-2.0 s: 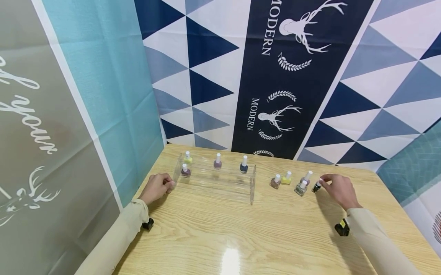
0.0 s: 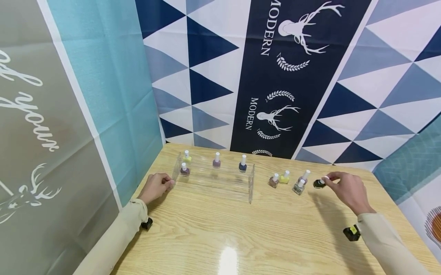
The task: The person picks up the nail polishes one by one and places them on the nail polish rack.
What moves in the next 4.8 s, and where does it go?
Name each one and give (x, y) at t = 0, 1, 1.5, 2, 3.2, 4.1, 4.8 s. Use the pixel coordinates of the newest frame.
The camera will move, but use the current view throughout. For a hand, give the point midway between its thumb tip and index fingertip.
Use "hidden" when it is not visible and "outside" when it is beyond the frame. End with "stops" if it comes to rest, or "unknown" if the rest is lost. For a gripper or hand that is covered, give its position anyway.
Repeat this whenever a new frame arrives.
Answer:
black nail polish bottle: (320, 183) (308, 182) (300, 182) (296, 181) (284, 181) (276, 180) (268, 179)
right hand: (332, 179) (320, 179) (312, 179) (307, 178) (295, 178) (285, 178) (277, 176)

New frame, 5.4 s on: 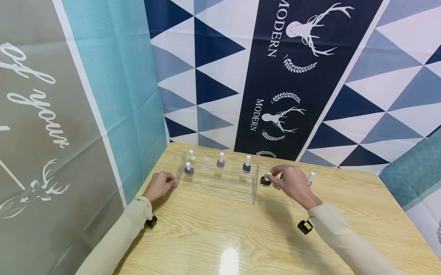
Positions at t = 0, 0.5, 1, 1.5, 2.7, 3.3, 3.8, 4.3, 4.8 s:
black nail polish bottle: (266, 180) (259, 180) (254, 180) (249, 179) (235, 175) (228, 174) (223, 173) (219, 173) (218, 174)
right hand: (275, 177) (268, 176) (263, 175) (257, 176) (243, 171) (236, 169) (230, 168) (226, 167) (225, 170)

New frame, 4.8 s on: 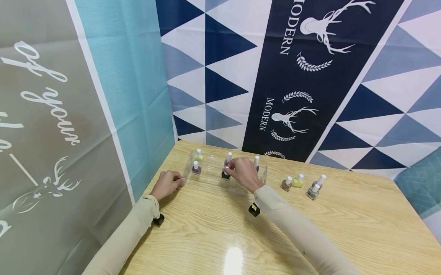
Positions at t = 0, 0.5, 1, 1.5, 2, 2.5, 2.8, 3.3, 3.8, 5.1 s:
right hand: (233, 170) (233, 170) (242, 167) (260, 164) (285, 166) (312, 171) (326, 172) (330, 176) (331, 176) (334, 173)

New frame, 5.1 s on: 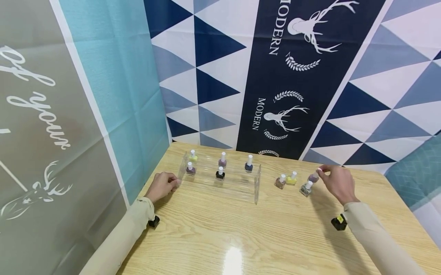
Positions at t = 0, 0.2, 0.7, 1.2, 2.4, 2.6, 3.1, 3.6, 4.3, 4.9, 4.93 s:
mauve nail polish bottle: (315, 176) (314, 175) (312, 174) (310, 173) (302, 176) (300, 176) (295, 177) (290, 178) (280, 177) (272, 176) (272, 176)
right hand: (326, 170) (326, 169) (324, 168) (322, 167) (313, 170) (311, 171) (305, 172) (301, 172) (291, 172) (282, 171) (281, 171)

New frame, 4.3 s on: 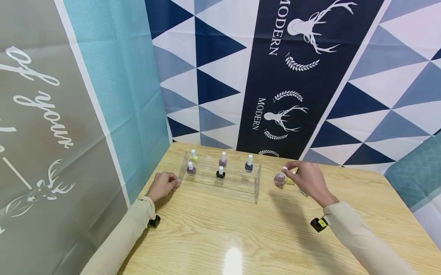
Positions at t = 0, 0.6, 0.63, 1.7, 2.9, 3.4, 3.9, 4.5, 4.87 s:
mauve nail polish bottle: (280, 176) (272, 175) (272, 175) (261, 175) (249, 177) stops
right hand: (291, 171) (282, 170) (281, 170) (270, 169) (258, 171) (255, 171) (255, 171) (266, 167) (282, 171)

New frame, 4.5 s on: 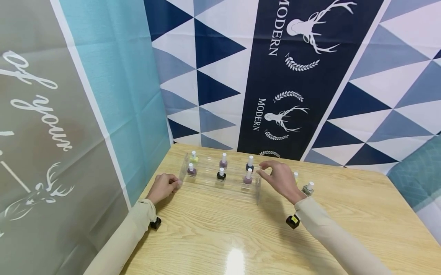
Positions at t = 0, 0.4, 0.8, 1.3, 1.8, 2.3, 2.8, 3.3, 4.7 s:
silver-gray nail polish bottle: (308, 189) (308, 189) (308, 189) (308, 189) (308, 190) (308, 191) (309, 191) (306, 190) (293, 192)
right hand: (267, 168) (283, 172) (302, 177) (315, 182) (318, 183) (318, 183) (318, 184) (316, 184) (303, 187)

